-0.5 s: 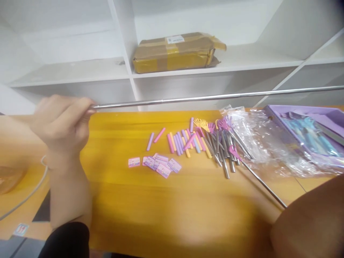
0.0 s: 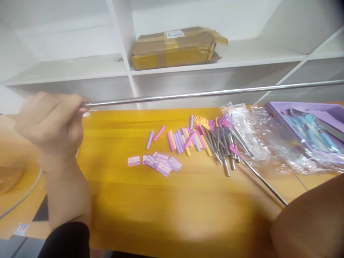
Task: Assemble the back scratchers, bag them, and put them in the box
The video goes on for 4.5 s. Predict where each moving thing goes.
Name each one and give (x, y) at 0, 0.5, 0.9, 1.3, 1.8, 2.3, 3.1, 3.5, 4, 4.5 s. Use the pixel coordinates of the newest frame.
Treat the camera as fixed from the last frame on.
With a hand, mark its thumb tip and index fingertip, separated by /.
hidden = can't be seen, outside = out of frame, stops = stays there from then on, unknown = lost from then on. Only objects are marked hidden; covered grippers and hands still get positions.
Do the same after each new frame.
yellow telescopic back scratcher: (215, 93) (171, 141) (163, 129) (148, 119) (159, 125) (149, 121) (164, 132) (158, 129) (225, 112) (217, 141)
clear plastic bag: hidden hidden hidden hidden hidden hidden (160, 142) (147, 161) (154, 172) (134, 196)
left hand: (85, 107)/(87, 102) (153, 141)/(161, 132) (157, 134)/(158, 127) (146, 124)/(146, 118) (159, 128)/(156, 128) (149, 123)/(149, 120) (165, 126)/(168, 140) (165, 133)/(161, 145) (181, 159)/(177, 164) (177, 157)/(166, 164)

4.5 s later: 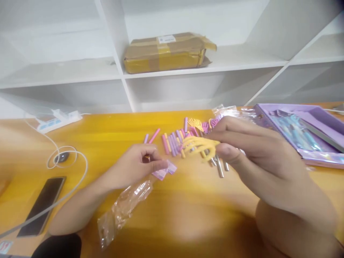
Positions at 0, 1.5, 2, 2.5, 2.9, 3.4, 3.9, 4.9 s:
yellow telescopic back scratcher: (207, 147) (188, 132) (185, 134) (192, 135) (186, 138) (180, 141) (179, 149) (182, 137)
clear plastic bag: (126, 206) (151, 141) (138, 148) (139, 142) (140, 145) (151, 146) (149, 151) (142, 152)
left hand: (170, 162)/(159, 169) (143, 153)/(145, 120) (164, 154)/(164, 135) (159, 148)/(158, 129) (162, 152)/(163, 133) (166, 156)/(165, 130) (166, 150)/(167, 144) (154, 140)/(151, 145)
right hand: (218, 148)/(203, 153) (169, 140)/(175, 140) (165, 142)/(170, 143) (190, 135)/(197, 150) (186, 138)/(188, 149) (177, 141)/(176, 148) (175, 149)/(172, 125) (205, 131)/(204, 131)

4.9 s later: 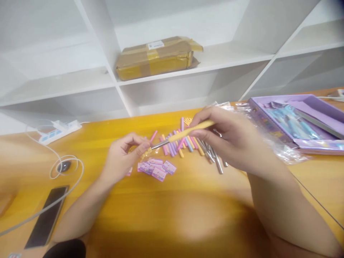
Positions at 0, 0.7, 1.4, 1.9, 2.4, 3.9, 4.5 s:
yellow telescopic back scratcher: (172, 139) (167, 155) (166, 158) (154, 154) (149, 167) (161, 173) (160, 176)
clear plastic bag: (137, 156) (128, 175) (136, 183) (146, 157) (147, 167) (160, 176) (159, 179)
left hand: (148, 143)/(146, 148) (136, 164)/(143, 163) (145, 166)/(148, 167) (147, 149)/(146, 150) (145, 149)/(144, 151) (157, 156)/(157, 156) (156, 155)/(160, 145)
right hand: (192, 131)/(193, 131) (191, 143)/(189, 140) (189, 148)/(187, 143) (168, 149)/(173, 137) (167, 161)/(161, 148) (162, 155)/(164, 155) (171, 150)/(166, 149)

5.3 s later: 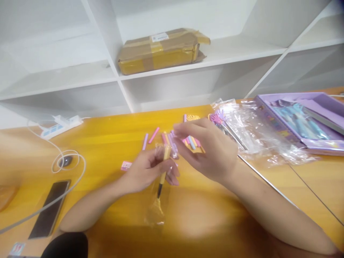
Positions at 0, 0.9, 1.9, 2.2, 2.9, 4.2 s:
yellow telescopic back scratcher: (162, 182) (151, 172) (151, 170) (152, 168) (156, 170) (169, 193)
clear plastic bag: (160, 186) (149, 179) (149, 175) (150, 174) (154, 175) (170, 197)
left hand: (175, 162)/(174, 168) (167, 152)/(166, 165) (150, 144)/(165, 147) (151, 147)/(165, 151) (154, 149)/(157, 154) (160, 157)/(158, 158)
right hand: (176, 142)/(170, 133) (173, 157)/(164, 152) (173, 160)/(179, 159) (159, 154)/(179, 158) (157, 162)/(166, 168) (171, 165)/(171, 177)

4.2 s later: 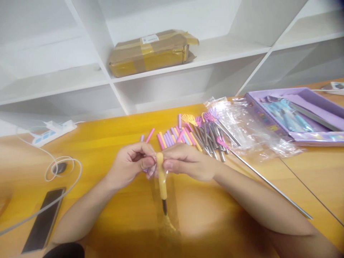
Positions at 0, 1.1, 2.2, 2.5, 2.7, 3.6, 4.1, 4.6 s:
yellow telescopic back scratcher: (163, 195) (274, 113) (149, 212) (147, 213) (145, 208) (147, 213) (151, 210) (151, 210)
clear plastic bag: (164, 199) (270, 112) (152, 206) (149, 208) (147, 203) (150, 206) (153, 206) (153, 205)
small pink and purple label card: hidden (167, 164) (171, 165) (170, 178) (168, 195) (170, 161) (175, 162) (172, 162)
left hand: (153, 159)/(152, 160) (194, 192)/(203, 216) (158, 166)/(163, 174) (156, 166)/(160, 172) (155, 163)/(155, 154) (162, 171)/(160, 160) (166, 181)/(168, 163) (160, 173)/(164, 161)
right hand: (163, 167)/(166, 178) (271, 126)/(274, 107) (170, 165)/(173, 163) (177, 165)/(181, 167) (175, 190)/(169, 189) (173, 164)/(168, 166) (178, 161)/(174, 165) (176, 162)/(172, 163)

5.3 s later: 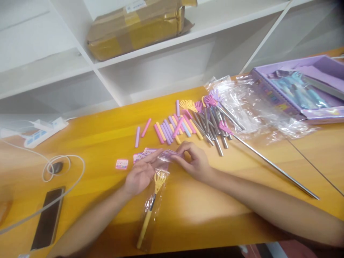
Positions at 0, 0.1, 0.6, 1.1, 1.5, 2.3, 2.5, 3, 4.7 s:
clear plastic bag: (153, 201) (153, 201) (153, 202) (152, 204) (152, 204) (157, 202) (158, 202) (154, 204) (146, 204)
small pink and purple label card: (169, 153) (167, 155) (166, 157) (163, 160) (162, 164) (167, 163) (169, 164) (163, 164) (140, 158)
left hand: (150, 163)/(163, 150) (149, 163)/(163, 149) (147, 163)/(163, 150) (147, 163)/(163, 149) (147, 163)/(163, 149) (165, 174)/(165, 153) (171, 176)/(171, 176) (164, 170)/(166, 172) (133, 160)/(145, 167)
right hand: (174, 156)/(179, 155) (173, 157)/(179, 157) (170, 157)/(169, 152) (170, 162)/(167, 158) (168, 168)/(164, 160) (174, 151)/(173, 152) (174, 156)/(173, 157) (171, 168)/(169, 168) (147, 233)/(154, 224)

